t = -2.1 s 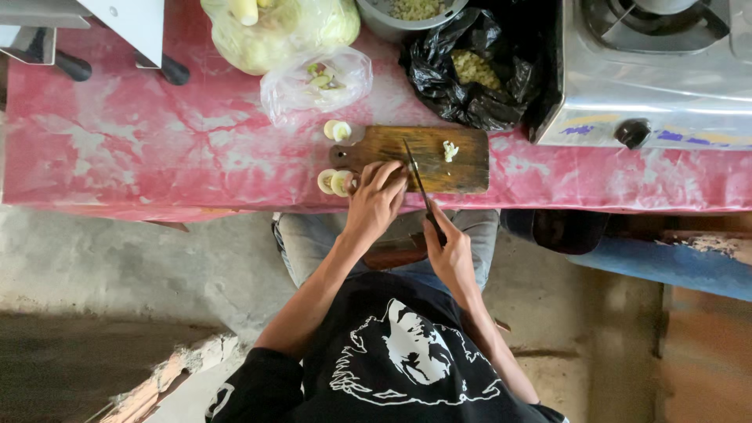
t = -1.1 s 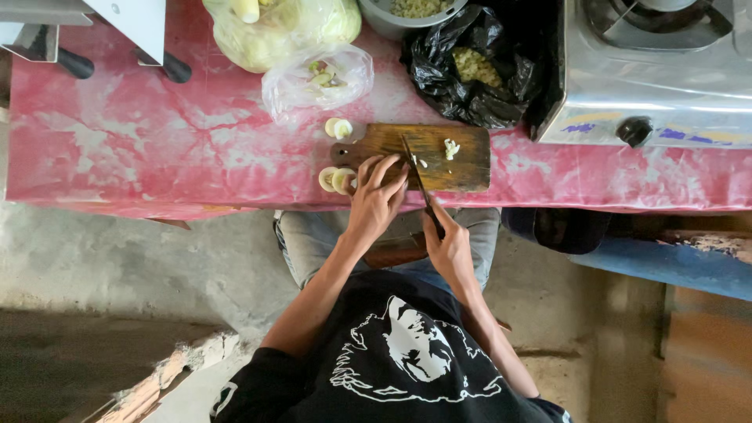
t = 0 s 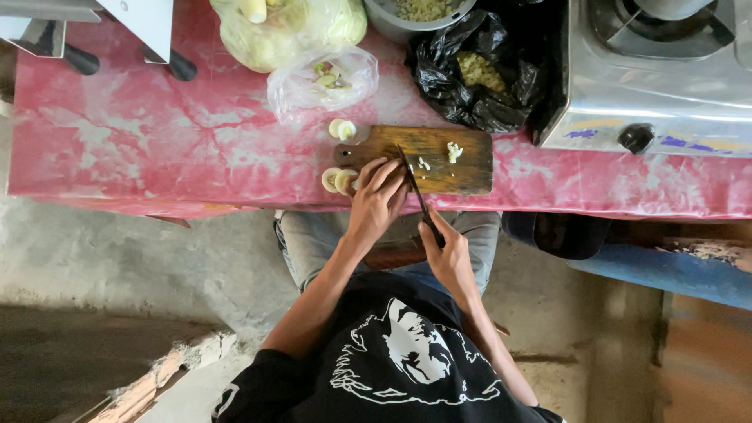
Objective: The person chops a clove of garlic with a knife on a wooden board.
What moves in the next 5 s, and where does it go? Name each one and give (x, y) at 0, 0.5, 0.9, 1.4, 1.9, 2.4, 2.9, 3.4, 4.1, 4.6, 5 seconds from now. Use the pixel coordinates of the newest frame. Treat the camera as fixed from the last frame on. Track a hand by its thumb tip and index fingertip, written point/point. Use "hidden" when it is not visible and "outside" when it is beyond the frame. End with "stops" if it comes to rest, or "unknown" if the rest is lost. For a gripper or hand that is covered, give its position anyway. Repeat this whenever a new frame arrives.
black-handled kitchen knife: (421, 197) (454, 191) (463, 204) (480, 208) (453, 206) (434, 195) (444, 194) (438, 206) (434, 198) (430, 192) (426, 196)
small pale vegetable slice: (347, 129) (347, 129) (347, 129) (347, 129) (347, 129) (349, 128) (360, 129) (410, 174) (413, 173) stops
left hand: (403, 188)/(404, 173) (436, 197)/(435, 168) (454, 198)/(455, 170) (441, 147)/(450, 136) (437, 181)/(435, 155) (349, 126)/(344, 108) (362, 131)/(361, 127) (405, 181)/(405, 176) stops
right hand: (421, 225)/(430, 203) (453, 221)/(462, 195) (464, 235)/(478, 209) (480, 239)/(490, 219) (455, 238)/(469, 212) (439, 226)/(443, 205) (449, 224)/(450, 205) (441, 238)/(446, 217) (436, 227)/(445, 209) (431, 219)/(439, 200) (427, 218)/(432, 196)

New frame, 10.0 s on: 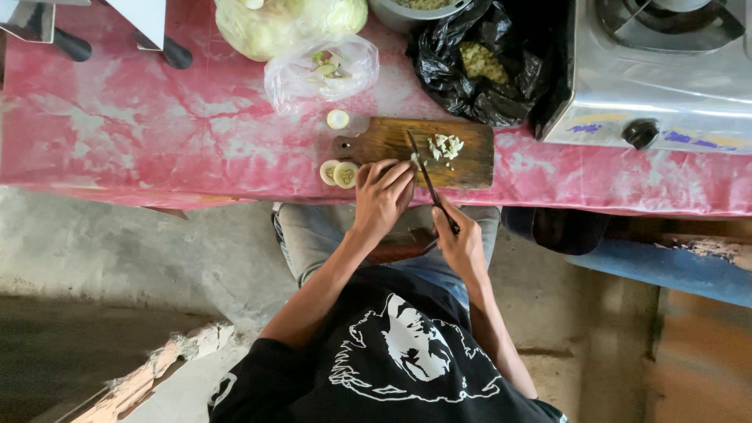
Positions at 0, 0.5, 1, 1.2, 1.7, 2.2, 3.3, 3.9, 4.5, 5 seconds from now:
black-handled kitchen knife: (430, 183) (431, 178) (425, 182) (428, 181) (422, 184) (452, 177) (461, 180) (455, 185) (442, 195) (440, 187)
small pale vegetable slice: (417, 159) (418, 160) (419, 158) (419, 161) (418, 159) (426, 156) (433, 160) (428, 156) stops
left hand: (412, 178)/(415, 166) (410, 180)/(414, 167) (410, 180)/(412, 169) (411, 181)/(411, 171) (411, 181)/(411, 170) (418, 181)/(420, 165) (426, 168)/(430, 160) (427, 165)/(424, 158) (420, 167)/(418, 165) (420, 164)/(421, 163)
right hand: (435, 214)/(438, 197) (434, 206)/(438, 186) (428, 207)/(434, 185) (432, 210)/(437, 191) (426, 211)/(430, 188) (455, 206)/(461, 187) (466, 208)/(464, 192) (459, 213)/(462, 197) (442, 228)/(452, 208) (441, 216)/(449, 198)

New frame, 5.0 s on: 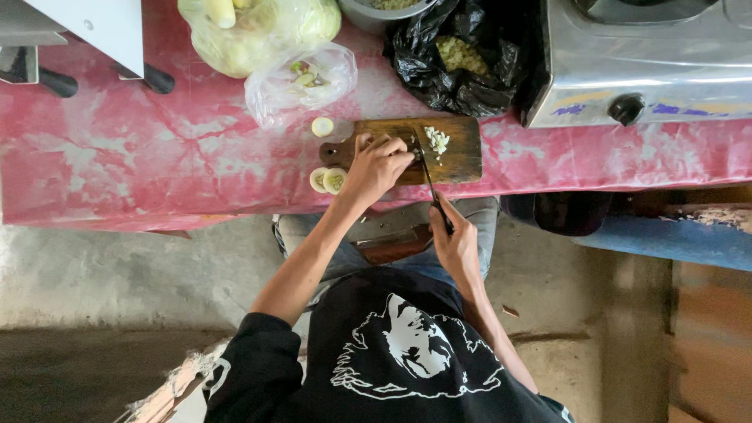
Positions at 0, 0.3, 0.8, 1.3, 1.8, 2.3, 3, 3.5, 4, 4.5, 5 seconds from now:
left hand: (409, 162)/(410, 161) (404, 166)/(408, 160) (409, 163)/(409, 161) (409, 162)/(407, 160) (408, 161)/(408, 155) (408, 160)/(408, 157) (408, 163)/(407, 157) (403, 167)/(405, 162) (360, 168)/(357, 155) (345, 178)/(336, 162) (342, 192)/(335, 169)

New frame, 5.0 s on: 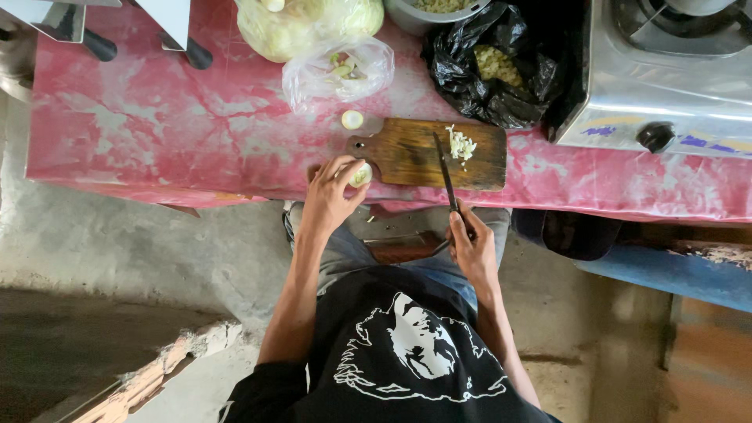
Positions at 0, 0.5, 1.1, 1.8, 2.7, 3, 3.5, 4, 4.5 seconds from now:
black-handled kitchen knife: (450, 188) (457, 188) (445, 197) (445, 188) (438, 186) (437, 186) (442, 180) (435, 185) (436, 192)
round pale slice with seedy green center: (360, 174) (417, 155) (424, 158) stops
left hand: (366, 186)/(362, 162) (419, 166)/(416, 138) (422, 173)/(420, 150) (419, 174)/(417, 151) (419, 173)/(416, 151) (419, 170)/(416, 150) (420, 172)/(417, 149) (415, 167)/(414, 158) (415, 167)/(413, 159)
right hand: (453, 215)/(452, 200) (460, 217)/(460, 200) (447, 224)/(456, 208) (448, 218)/(456, 204) (439, 208)/(446, 188) (441, 215)/(447, 196) (445, 207)/(451, 190) (435, 207)/(442, 187) (440, 218)/(445, 201)

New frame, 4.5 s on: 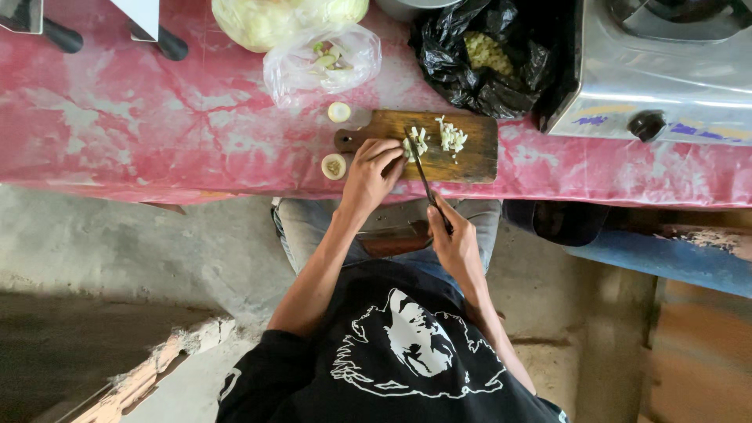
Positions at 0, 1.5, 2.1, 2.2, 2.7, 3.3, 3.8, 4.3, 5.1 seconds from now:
round pale vegetable slice: (334, 167) (334, 167) (334, 167) (334, 167) (335, 168) (364, 162) (397, 148) stops
left hand: (404, 159)/(402, 151) (401, 159)/(401, 147) (400, 160)/(401, 147) (398, 160)/(398, 147) (346, 178)/(334, 154) (371, 172)/(362, 150) (396, 162)/(393, 137) (398, 161)/(395, 141) (399, 162)/(393, 144)

